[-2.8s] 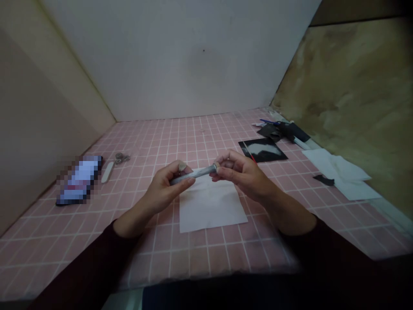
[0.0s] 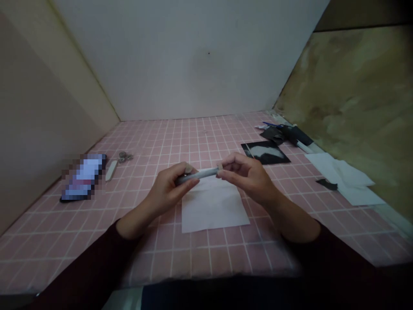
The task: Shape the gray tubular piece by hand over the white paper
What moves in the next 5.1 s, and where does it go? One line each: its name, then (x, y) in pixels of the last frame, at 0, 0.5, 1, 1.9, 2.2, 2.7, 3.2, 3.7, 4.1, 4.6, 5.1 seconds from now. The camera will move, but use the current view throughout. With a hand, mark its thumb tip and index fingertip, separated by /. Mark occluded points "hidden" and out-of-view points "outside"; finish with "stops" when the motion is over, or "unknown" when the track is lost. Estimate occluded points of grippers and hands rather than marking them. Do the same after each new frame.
gray rolled tube: (199, 175) (199, 176) (201, 174) (199, 175) (198, 175) (201, 180) (201, 181) (201, 176) (201, 184) (201, 174) (201, 178)
left hand: (199, 183)/(197, 182) (198, 178)/(192, 184) (198, 178)/(192, 183) (197, 178)/(190, 186) (199, 183)/(195, 184) (199, 183)/(198, 184) (199, 181)/(194, 186) (198, 177)/(194, 191) (202, 185)/(195, 190) (197, 177)/(188, 187) (200, 181)/(197, 184)
right hand: (210, 180)/(213, 176) (215, 172)/(214, 168) (219, 164)/(212, 170) (213, 179)/(209, 171) (211, 181)/(210, 178) (210, 182)/(211, 175) (211, 180)/(213, 175) (215, 178)/(214, 170) (214, 176)/(215, 171) (218, 173)/(218, 168) (211, 181)/(212, 176)

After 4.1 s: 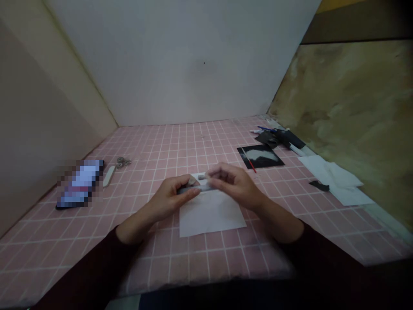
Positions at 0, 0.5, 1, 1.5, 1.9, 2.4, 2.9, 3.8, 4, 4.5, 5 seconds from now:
gray rolled tube: (199, 188) (199, 178) (200, 182) (199, 180) (200, 185) (199, 185) (199, 181) (202, 187) (199, 181) stops
left hand: (200, 189)/(194, 194) (196, 181)/(187, 191) (199, 185)/(196, 188) (198, 185)/(191, 194) (197, 185)/(188, 198) (199, 186)/(195, 191) (198, 188)/(194, 186) (199, 190)/(195, 189) (199, 189)/(194, 189) (196, 185)/(191, 192) (195, 183)/(191, 187)
right hand: (212, 179)/(213, 175) (216, 177)/(216, 172) (209, 185)/(210, 180) (209, 186)/(209, 180) (209, 189)/(208, 183) (210, 187)/(210, 181) (210, 185)/(211, 179) (208, 188)/(211, 183) (210, 186)/(213, 180) (213, 185)/(213, 179) (215, 180)/(216, 175)

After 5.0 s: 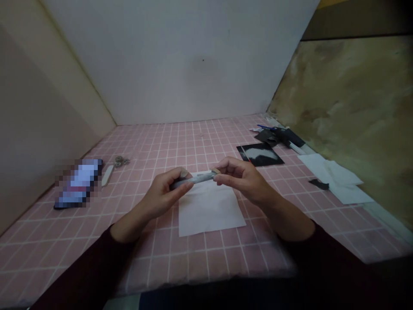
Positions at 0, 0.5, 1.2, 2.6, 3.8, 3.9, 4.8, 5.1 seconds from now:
left hand: (193, 182)/(189, 186) (194, 183)/(189, 188) (196, 188)/(193, 187) (196, 188)/(193, 188) (191, 180)/(180, 191) (192, 181)/(182, 192) (192, 185)/(192, 182) (193, 182)/(187, 193)
right hand: (213, 179)/(215, 174) (209, 184)/(213, 177) (204, 186)/(210, 181) (207, 185)/(210, 179) (213, 177)/(214, 168) (213, 177)/(215, 168) (211, 177)/(212, 174) (211, 180)/(209, 170)

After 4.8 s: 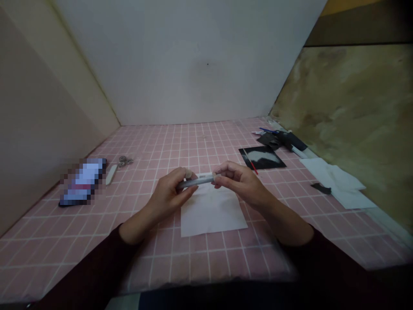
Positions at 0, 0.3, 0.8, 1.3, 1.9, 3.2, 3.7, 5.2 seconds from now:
left hand: (195, 186)/(195, 183) (197, 183)/(190, 193) (197, 185)/(195, 186) (197, 186)/(196, 185) (197, 186)/(197, 184) (197, 183)/(192, 185) (199, 187)/(198, 186) (194, 184)/(191, 185)
right hand: (214, 179)/(215, 175) (214, 182)/(212, 172) (214, 179)/(215, 174) (212, 184)/(212, 179) (211, 185)/(211, 180) (215, 180)/(214, 173) (209, 186)/(210, 181) (216, 178)/(217, 173)

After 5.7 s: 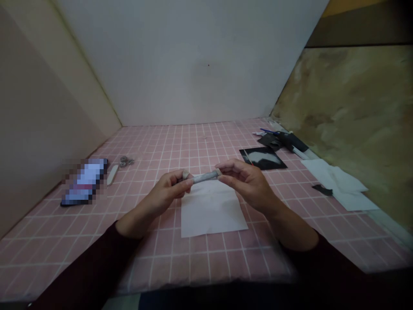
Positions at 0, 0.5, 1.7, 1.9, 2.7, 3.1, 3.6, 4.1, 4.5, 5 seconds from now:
gray rolled tube: (200, 177) (203, 184) (204, 189) (203, 185) (200, 183) (204, 188) (204, 189) (200, 182) (199, 180) (199, 179)
left hand: (196, 182)/(188, 188) (199, 186)/(196, 188) (199, 189)/(196, 192) (198, 188)/(195, 190) (198, 187)/(194, 189) (199, 190)/(197, 189) (199, 191)/(197, 190) (197, 189)/(192, 189) (197, 186)/(191, 186) (196, 185)/(190, 184)
right hand: (218, 178)/(215, 169) (211, 184)/(211, 180) (210, 190)/(211, 184) (211, 187)/(212, 182) (213, 186)/(213, 180) (210, 188)/(211, 185) (208, 189)/(211, 185) (217, 180)/(216, 175) (222, 171)/(223, 174) (222, 171)/(215, 175)

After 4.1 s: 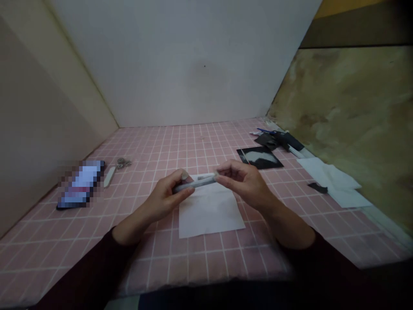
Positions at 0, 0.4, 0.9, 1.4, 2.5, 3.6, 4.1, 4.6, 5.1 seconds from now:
right hand: (213, 180)/(213, 176) (218, 171)/(219, 175) (218, 171)/(211, 176) (213, 182)/(213, 172) (208, 187)/(210, 183) (212, 182)/(214, 177) (212, 185)/(215, 178) (207, 190)/(208, 183) (212, 184)/(214, 180)

